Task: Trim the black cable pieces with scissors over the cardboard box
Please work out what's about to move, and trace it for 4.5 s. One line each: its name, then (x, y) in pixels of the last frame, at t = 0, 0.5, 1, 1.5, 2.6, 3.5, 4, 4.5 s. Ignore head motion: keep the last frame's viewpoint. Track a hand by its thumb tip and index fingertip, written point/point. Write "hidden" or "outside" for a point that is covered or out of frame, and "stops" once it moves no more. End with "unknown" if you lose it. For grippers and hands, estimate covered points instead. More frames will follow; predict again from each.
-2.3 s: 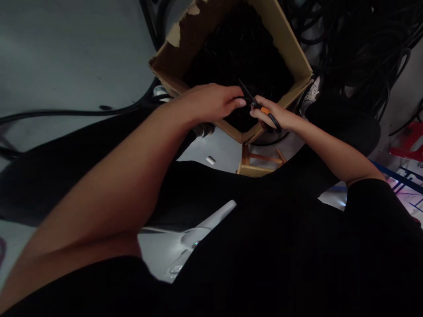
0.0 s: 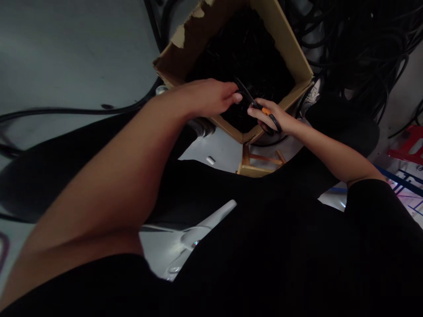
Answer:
left hand: (239, 98)/(235, 104) (238, 104)/(236, 106) (243, 106)/(237, 108) (242, 101)/(237, 100) (238, 91)/(237, 104) (244, 98)/(245, 93) stops
right hand: (235, 105)/(251, 113) (242, 108)/(253, 112) (241, 116)/(250, 113) (238, 108)/(252, 112) (237, 108)/(253, 110) (239, 107)/(247, 109) (242, 109)/(246, 109) (238, 102)/(247, 108)

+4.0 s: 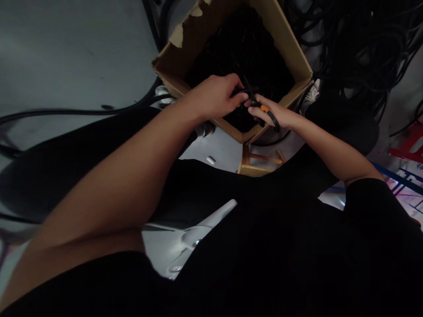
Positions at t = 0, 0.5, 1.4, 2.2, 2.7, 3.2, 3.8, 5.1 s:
long black cable: (241, 92) (242, 91) (236, 84) (240, 92) (233, 83) (235, 84) (246, 95) (240, 89)
left hand: (242, 97)/(243, 91) (244, 97)/(245, 91) (234, 92)/(237, 92) (244, 100)/(245, 91) (239, 89)/(238, 82) (241, 90)/(243, 92) (246, 90)/(242, 105) (243, 96)/(241, 88)
right hand: (241, 108)/(245, 108) (237, 102)/(246, 107) (242, 103)/(253, 108) (241, 108)/(246, 109) (237, 98)/(250, 108) (236, 102)/(253, 109) (238, 105)/(252, 108) (242, 104)/(246, 105)

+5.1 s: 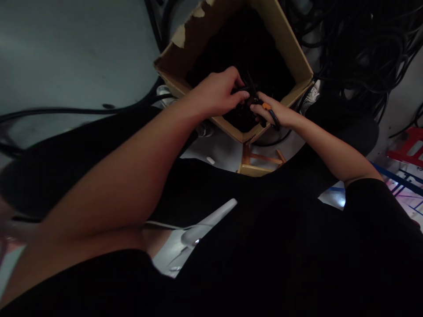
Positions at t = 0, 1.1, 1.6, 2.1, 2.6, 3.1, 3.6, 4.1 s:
long black cable: (241, 89) (238, 84) (235, 81) (239, 86) (241, 89) (237, 81) (235, 79) (233, 80)
left hand: (244, 96)/(242, 88) (244, 89)/(245, 90) (241, 88)/(243, 91) (241, 93)/(244, 82) (244, 94)/(245, 87) (240, 88)/(240, 78) (247, 85)/(245, 82) (238, 86)/(240, 87)
right hand: (243, 104)/(246, 105) (239, 99)/(252, 106) (240, 98)/(253, 105) (241, 106)/(246, 107) (240, 104)/(248, 107) (237, 101)/(251, 107) (235, 96)/(250, 102) (238, 103)/(249, 104)

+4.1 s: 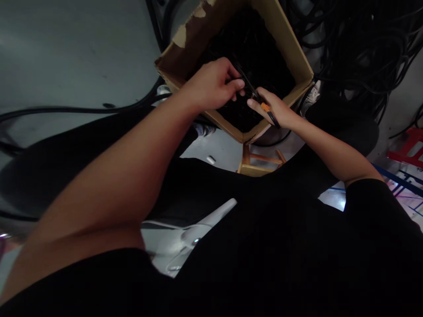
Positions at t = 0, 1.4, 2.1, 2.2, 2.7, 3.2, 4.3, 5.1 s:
black scissors with orange accents: (256, 95) (259, 95) (259, 96) (259, 96) (256, 96) (256, 92) (257, 95) (265, 80)
long black cable: (234, 79) (243, 84) (239, 80) (240, 80) (241, 83) (235, 77) (245, 82) (247, 95)
left hand: (239, 86)/(241, 86) (240, 88)/(240, 93) (237, 90)/(241, 85) (238, 89)/(241, 83) (241, 93)/(239, 81) (238, 87)/(235, 78) (258, 87)/(244, 89) (256, 107)/(247, 97)
right hand: (239, 102)/(250, 104) (245, 107)/(255, 106) (246, 105)/(249, 102) (245, 104)/(249, 102) (239, 106)/(242, 105) (241, 92)/(250, 103) (237, 102)/(252, 103) (242, 81)/(254, 91)

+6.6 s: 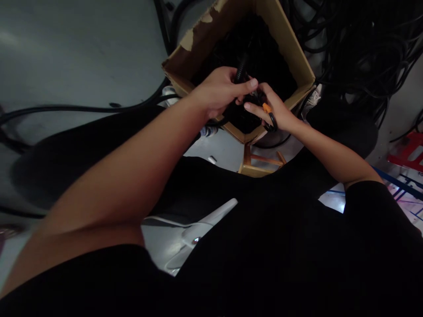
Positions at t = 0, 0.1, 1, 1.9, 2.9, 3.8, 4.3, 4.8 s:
black scissors with orange accents: (258, 99) (255, 100) (256, 90) (255, 88) (261, 96) (263, 95) (260, 99) (261, 98)
long black cable: (241, 70) (238, 67) (228, 44) (231, 70) (243, 84) (233, 84) (241, 82) (244, 85)
left hand: (266, 87)/(247, 86) (264, 78)/(244, 85) (231, 59)/(234, 63) (234, 78)/(235, 63) (248, 79)/(236, 85) (239, 79)/(240, 83) (249, 92)/(241, 82) (248, 96)/(244, 85)
right hand: (235, 103)/(247, 96) (234, 104)/(246, 95) (234, 101)/(253, 102) (236, 95)/(259, 105) (238, 97)/(264, 102) (238, 110)/(260, 107) (239, 107)/(256, 109) (239, 103)/(257, 108)

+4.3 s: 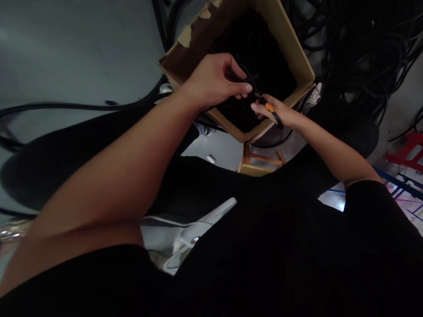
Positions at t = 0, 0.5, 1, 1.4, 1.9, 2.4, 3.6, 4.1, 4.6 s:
black scissors with orange accents: (259, 98) (260, 96) (260, 94) (260, 96) (260, 88) (263, 89) (260, 96) stops
right hand: (239, 106)/(255, 107) (239, 101)/(256, 107) (236, 98)/(255, 108) (235, 97)/(256, 106) (236, 92)/(260, 101) (242, 88)/(264, 105) (234, 107)/(257, 106) (235, 101)/(261, 106) (237, 95)/(260, 105)

